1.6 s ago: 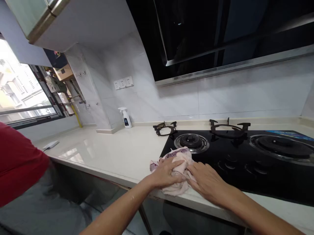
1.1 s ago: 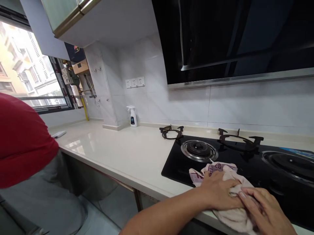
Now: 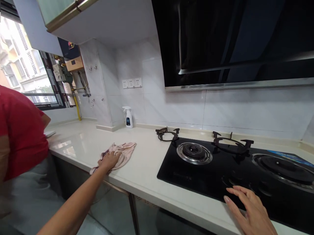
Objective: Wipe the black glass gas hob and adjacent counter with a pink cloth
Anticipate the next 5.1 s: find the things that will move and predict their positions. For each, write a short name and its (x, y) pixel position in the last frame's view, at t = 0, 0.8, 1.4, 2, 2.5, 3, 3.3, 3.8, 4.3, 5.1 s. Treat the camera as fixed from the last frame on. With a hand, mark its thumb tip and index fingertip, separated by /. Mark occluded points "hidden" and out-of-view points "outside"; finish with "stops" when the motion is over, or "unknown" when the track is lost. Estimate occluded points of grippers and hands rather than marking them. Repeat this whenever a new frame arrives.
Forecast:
pink cloth with purple patterned band: (117, 157) (173, 184) (216, 167) (226, 158) (192, 176) (187, 179) (194, 175) (237, 213) outside (257, 168)
left hand: (118, 156)/(121, 155) (175, 177)/(175, 178) (225, 165)/(225, 163) (236, 158)/(230, 156) (196, 173)/(192, 172) (188, 173)/(188, 166) (156, 165)/(157, 164) (153, 169)/(153, 167) stops
right hand: (227, 201)/(227, 192) (296, 217)/(285, 206) (312, 227)/(305, 213) (313, 223)/(306, 214) (313, 229)/(306, 216) (186, 192)/(188, 165) (194, 176)/(198, 168) (254, 225)/(249, 206) outside (242, 163)/(245, 161)

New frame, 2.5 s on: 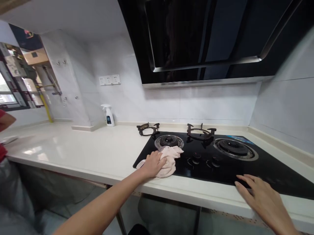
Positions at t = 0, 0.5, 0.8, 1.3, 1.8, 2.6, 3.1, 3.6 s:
pink cloth with purple patterned band: (163, 163) (157, 165) (164, 162) (192, 184) (247, 180) (214, 150) (201, 152) hidden
left hand: (165, 159)/(163, 160) (158, 160)/(160, 155) (132, 158)/(134, 157) (130, 162)/(131, 160) stops
right hand: (238, 185)/(238, 178) (154, 175)/(159, 154) (164, 162)/(169, 155) (201, 190)/(200, 177) (251, 172)/(254, 170) (204, 148)/(207, 146) (196, 152)/(197, 149) unknown

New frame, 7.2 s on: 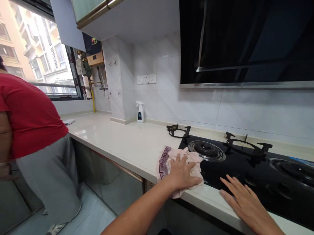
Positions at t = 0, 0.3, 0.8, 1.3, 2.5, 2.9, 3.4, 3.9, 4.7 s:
pink cloth with purple patterned band: (179, 168) (178, 168) (129, 153) (144, 141) (175, 144) (176, 145) (167, 162) (131, 156) (166, 178)
left hand: (203, 183)/(197, 165) (191, 179)/(190, 165) (137, 153)/(137, 150) (156, 140)/(153, 137) (189, 148)/(186, 143) (191, 148)/(186, 143) (179, 168)/(179, 160) (142, 156)/(142, 150) (186, 188)/(180, 178)
right hand: (221, 195)/(220, 181) (223, 196)/(222, 181) (226, 204)/(221, 185) (218, 197)/(219, 181) (217, 193)/(218, 180) (219, 190)/(219, 178) (220, 191)/(219, 178) (219, 190)/(219, 178) (222, 186)/(217, 178)

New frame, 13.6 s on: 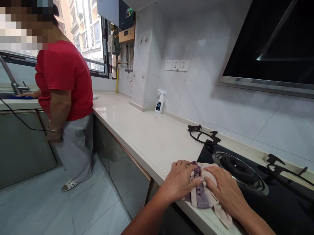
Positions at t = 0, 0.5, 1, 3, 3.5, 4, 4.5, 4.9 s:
pink cloth with purple patterned band: (206, 188) (193, 162) (189, 158) hidden (163, 180) (172, 190) (171, 176) (174, 154)
left hand: (204, 182)/(199, 170) (205, 183)/(200, 168) (197, 172)/(192, 158) unknown
right hand: (207, 179)/(204, 171) (194, 154)/(193, 150) (189, 156)/(190, 150) unknown

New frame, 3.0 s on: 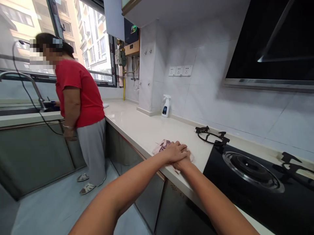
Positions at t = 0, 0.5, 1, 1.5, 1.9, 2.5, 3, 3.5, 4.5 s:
pink cloth with purple patterned band: hidden (177, 178) (186, 186) (184, 174) (184, 154) (195, 141) (189, 152) (196, 181) (211, 187)

